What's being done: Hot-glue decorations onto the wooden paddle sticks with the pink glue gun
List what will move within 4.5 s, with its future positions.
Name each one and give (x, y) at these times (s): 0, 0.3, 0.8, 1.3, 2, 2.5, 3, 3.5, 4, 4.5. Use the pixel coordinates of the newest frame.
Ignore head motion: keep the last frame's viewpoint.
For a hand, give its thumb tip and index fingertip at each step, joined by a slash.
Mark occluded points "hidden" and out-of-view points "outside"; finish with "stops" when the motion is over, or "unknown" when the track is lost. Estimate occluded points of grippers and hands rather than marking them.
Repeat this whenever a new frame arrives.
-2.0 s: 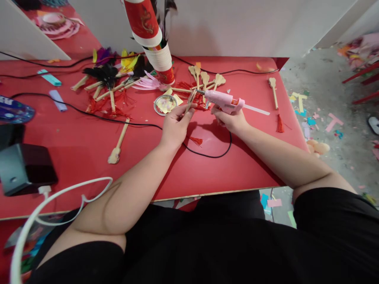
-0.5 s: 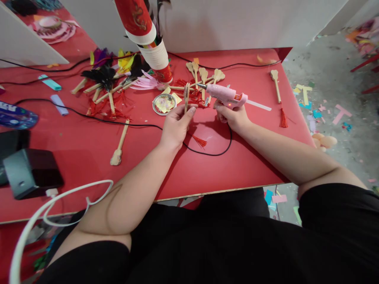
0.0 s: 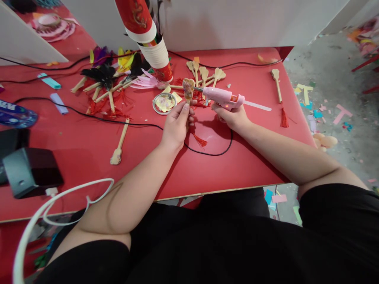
right hand: (205, 106)/(216, 109) (206, 106)/(218, 108) (206, 106)/(214, 112) (205, 106)/(214, 112) (206, 104)/(217, 109) (212, 98)/(222, 105) (206, 100)/(212, 102) (204, 103)/(208, 104) (203, 104)/(214, 109) (210, 105)/(215, 108)

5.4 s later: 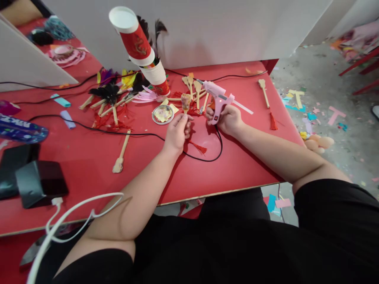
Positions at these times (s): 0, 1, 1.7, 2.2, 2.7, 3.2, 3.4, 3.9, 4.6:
pink hot glue gun: (219, 97) (216, 101) (218, 104) (214, 109) stops
right hand: (220, 113)/(214, 106) (214, 105)/(210, 109) (215, 92)/(211, 113) (211, 99)/(208, 116) (208, 101)/(208, 114) (208, 103)/(210, 115) (208, 104)/(209, 116) (208, 103)/(210, 116) (210, 97)/(209, 115)

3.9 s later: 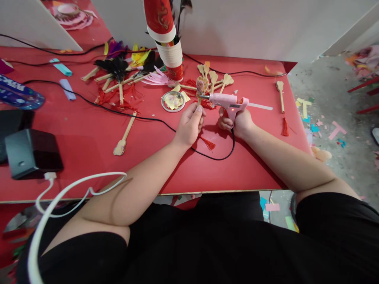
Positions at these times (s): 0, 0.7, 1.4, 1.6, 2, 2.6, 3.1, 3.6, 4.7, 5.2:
left hand: (203, 103)/(201, 116) (204, 104)/(202, 116) (205, 103)/(202, 116) (203, 103)/(201, 115) (204, 99)/(201, 115) (200, 100)/(200, 114) (199, 101)/(199, 114) (201, 100)/(200, 115) (204, 99)/(202, 116) (198, 95)/(198, 113)

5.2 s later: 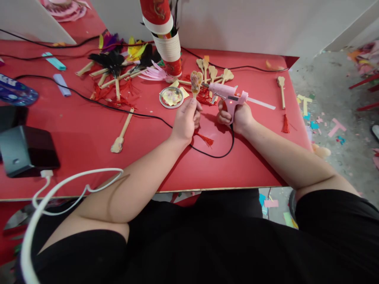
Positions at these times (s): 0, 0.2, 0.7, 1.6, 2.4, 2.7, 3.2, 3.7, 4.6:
left hand: (197, 90)/(197, 109) (198, 92)/(198, 109) (198, 91)/(199, 108) (198, 91)/(199, 108) (198, 89)/(199, 108) (197, 89)/(200, 108) (197, 90)/(198, 109) (199, 95)/(197, 111) (193, 104)/(186, 116)

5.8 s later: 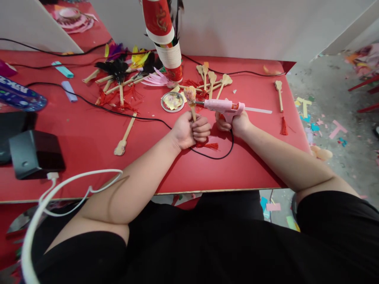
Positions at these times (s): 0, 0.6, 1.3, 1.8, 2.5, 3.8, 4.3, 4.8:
left hand: (203, 114)/(189, 125) (204, 119)/(188, 127) (204, 119)/(189, 128) (205, 120)/(190, 128) (195, 105)/(198, 119) (198, 98)/(196, 123) stops
right hand: (225, 91)/(219, 114) (227, 92)/(219, 117) (222, 98)/(219, 116) (225, 90)/(217, 114) (225, 95)/(220, 115) (234, 87)/(222, 114) (232, 89)/(220, 111) (229, 89)/(219, 113)

